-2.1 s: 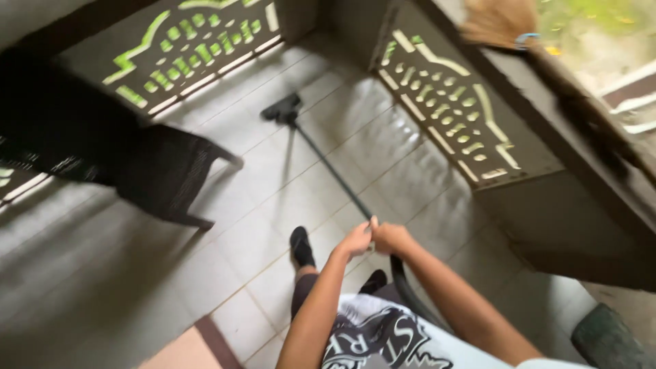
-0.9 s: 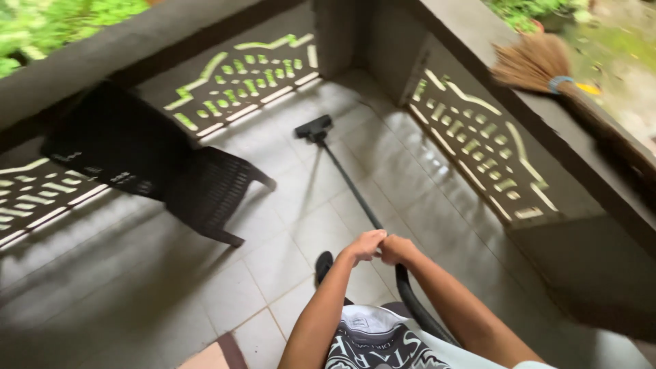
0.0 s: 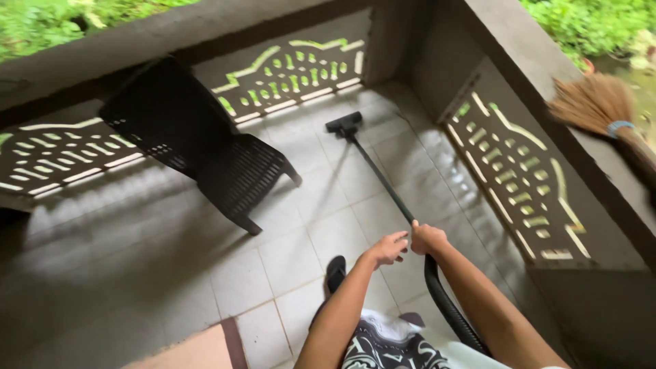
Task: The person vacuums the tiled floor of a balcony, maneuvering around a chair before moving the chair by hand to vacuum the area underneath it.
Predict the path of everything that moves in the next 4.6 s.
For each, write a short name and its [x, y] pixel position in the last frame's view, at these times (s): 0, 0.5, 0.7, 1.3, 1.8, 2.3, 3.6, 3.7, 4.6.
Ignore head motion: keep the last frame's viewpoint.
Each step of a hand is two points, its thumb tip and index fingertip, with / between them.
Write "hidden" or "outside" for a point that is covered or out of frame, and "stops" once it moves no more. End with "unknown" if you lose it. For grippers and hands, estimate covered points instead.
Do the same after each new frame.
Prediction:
black vacuum wand with floor nozzle and hose: [382, 179] [405, 239] [399, 247] [398, 215] [385, 149] [389, 161] [410, 183] [402, 167] [398, 165]
left hand: [406, 242]/[407, 232] [442, 307]/[444, 292] [437, 315]/[442, 307] [428, 272]/[429, 270] [402, 206]/[404, 203] [407, 215]/[405, 209] [443, 228]/[448, 237] [433, 213]/[437, 216] [430, 212]/[431, 209]
right hand: [417, 242]/[418, 224] [449, 331]/[446, 308] [447, 352]/[441, 330] [420, 294]/[422, 282] [401, 213]/[411, 193] [408, 226]/[415, 204] [439, 252]/[441, 244] [430, 233]/[430, 226] [424, 236]/[428, 229]

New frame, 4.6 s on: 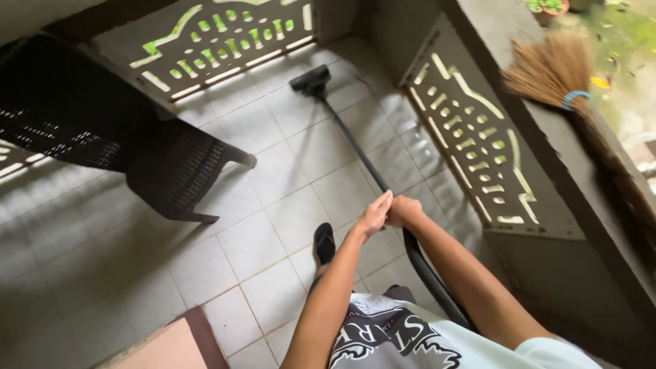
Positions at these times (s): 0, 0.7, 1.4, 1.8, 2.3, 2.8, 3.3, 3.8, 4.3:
black vacuum wand with floor nozzle and hose: [356, 146] [403, 226] [371, 189] [329, 152] [337, 164] [368, 228] [373, 240] [341, 174] [313, 133]
left hand: [390, 198]/[393, 192] [456, 286]/[453, 292] [410, 249]/[412, 246] [363, 210]/[365, 202] [377, 225]/[376, 215] [420, 289]/[419, 290] [429, 303]/[427, 307] [383, 227]/[384, 223] [353, 179]/[350, 175]
right hand: [386, 221]/[390, 212] [448, 315]/[443, 301] [412, 265]/[405, 240] [365, 226]/[366, 216] [371, 247]/[377, 232] [409, 316]/[415, 311] [427, 330]/[420, 318] [373, 255]/[379, 242] [353, 209]/[354, 191]

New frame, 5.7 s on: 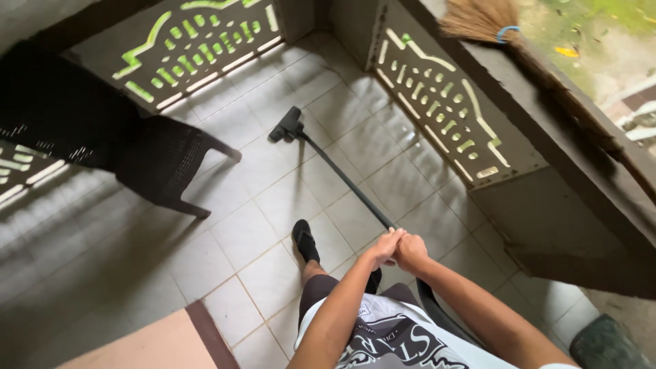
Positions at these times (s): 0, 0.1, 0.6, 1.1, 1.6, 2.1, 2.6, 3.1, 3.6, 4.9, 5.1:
black vacuum wand with floor nozzle and hose: [348, 182] [343, 175] [285, 137] [253, 112] [293, 160] [320, 201] [305, 193] [263, 135] [252, 117] [329, 199] [317, 187]
left hand: [401, 228]/[408, 235] [392, 221]/[399, 226] [320, 180]/[327, 177] [286, 153]/[292, 150] [331, 200]/[341, 202] [376, 247]/[378, 254] [355, 237]/[358, 244] [299, 174]/[306, 175] [283, 154]/[291, 153] [379, 254]/[378, 263] [356, 238]/[358, 247]
right hand: [398, 253]/[394, 239] [391, 245]/[389, 232] [327, 206]/[331, 193] [294, 166]/[300, 160] [332, 229]/[338, 223] [366, 278]/[364, 265] [354, 267]/[347, 261] [300, 196]/[304, 194] [289, 178]/[294, 171] [380, 286]/[376, 277] [361, 267]/[356, 253]

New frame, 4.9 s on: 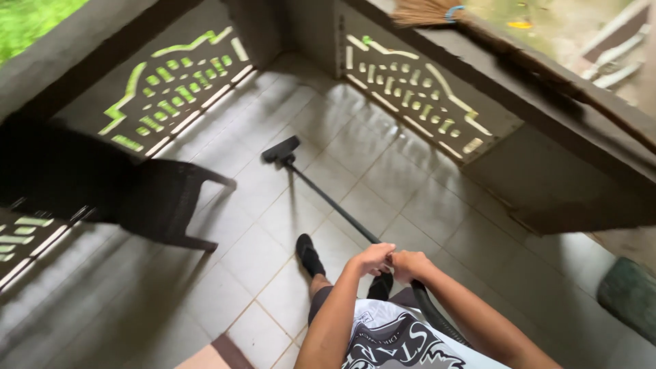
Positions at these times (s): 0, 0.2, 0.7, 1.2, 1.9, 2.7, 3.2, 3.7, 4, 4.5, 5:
black vacuum wand with floor nozzle and hose: [334, 204] [320, 195] [277, 150] [262, 127] [311, 173] [341, 199] [299, 159] [271, 126] [276, 133] [317, 172] [350, 192]
left hand: [394, 246]/[395, 255] [369, 234]/[372, 244] [313, 190]/[318, 186] [293, 167]/[297, 166] [359, 212]/[363, 211] [402, 240]/[404, 244] [348, 190]/[355, 195] [308, 155]/[313, 153] [313, 161]/[320, 160] [367, 203]/[373, 205] [416, 225]/[418, 234]
right hand: [402, 276]/[396, 268] [380, 261]/[372, 250] [320, 202]/[323, 180] [305, 178]/[306, 163] [362, 233]/[358, 221] [405, 268]/[394, 266] [349, 213]/[348, 209] [319, 178]/[321, 172] [326, 186]/[328, 180] [372, 232]/[373, 225] [422, 256]/[411, 255]

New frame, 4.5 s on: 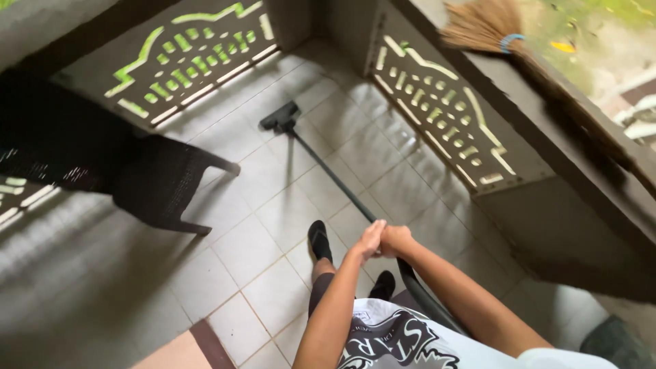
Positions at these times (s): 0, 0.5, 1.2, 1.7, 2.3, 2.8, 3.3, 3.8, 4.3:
black vacuum wand with floor nozzle and hose: [333, 176] [365, 204] [316, 154] [288, 122] [320, 160] [355, 206] [343, 193] [302, 147] [287, 124]
left hand: [381, 220]/[385, 221] [427, 252]/[426, 260] [360, 191]/[364, 194] [323, 155]/[327, 158] [363, 200]/[364, 198] [413, 252]/[415, 258] [397, 240]/[399, 244] [345, 185]/[348, 186] [323, 158]/[327, 157]
right hand: [381, 250]/[382, 242] [428, 286]/[416, 280] [358, 219]/[362, 210] [328, 184]/[333, 177] [363, 223]/[364, 219] [417, 284]/[406, 279] [403, 271]/[395, 264] [343, 207]/[344, 205] [329, 186]/[333, 179]

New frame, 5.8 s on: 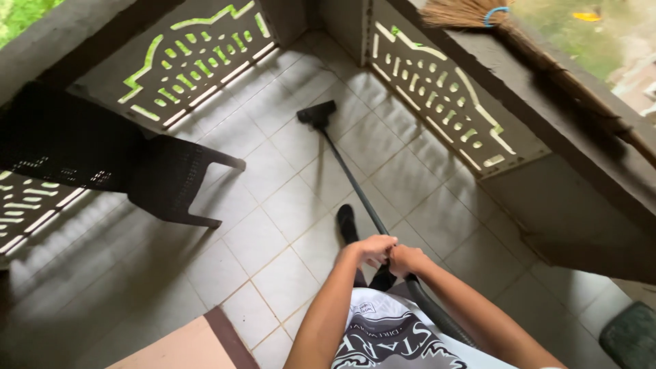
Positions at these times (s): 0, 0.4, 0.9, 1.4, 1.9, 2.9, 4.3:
black vacuum wand with floor nozzle and hose: [355, 182] [328, 145] [326, 104] [359, 126] [393, 168] [350, 130] [371, 163]
left hand: [396, 239]/[396, 246] [359, 189]/[364, 193] [354, 149]/[362, 151] [394, 167]/[406, 173] [432, 209]/[431, 213] [383, 171]/[391, 174] [422, 203]/[417, 200]
right hand: [398, 270]/[388, 258] [352, 215]/[355, 207] [362, 161]/[363, 140] [402, 188]/[403, 164] [442, 240]/[442, 214] [383, 187]/[388, 170] [413, 234]/[412, 232]

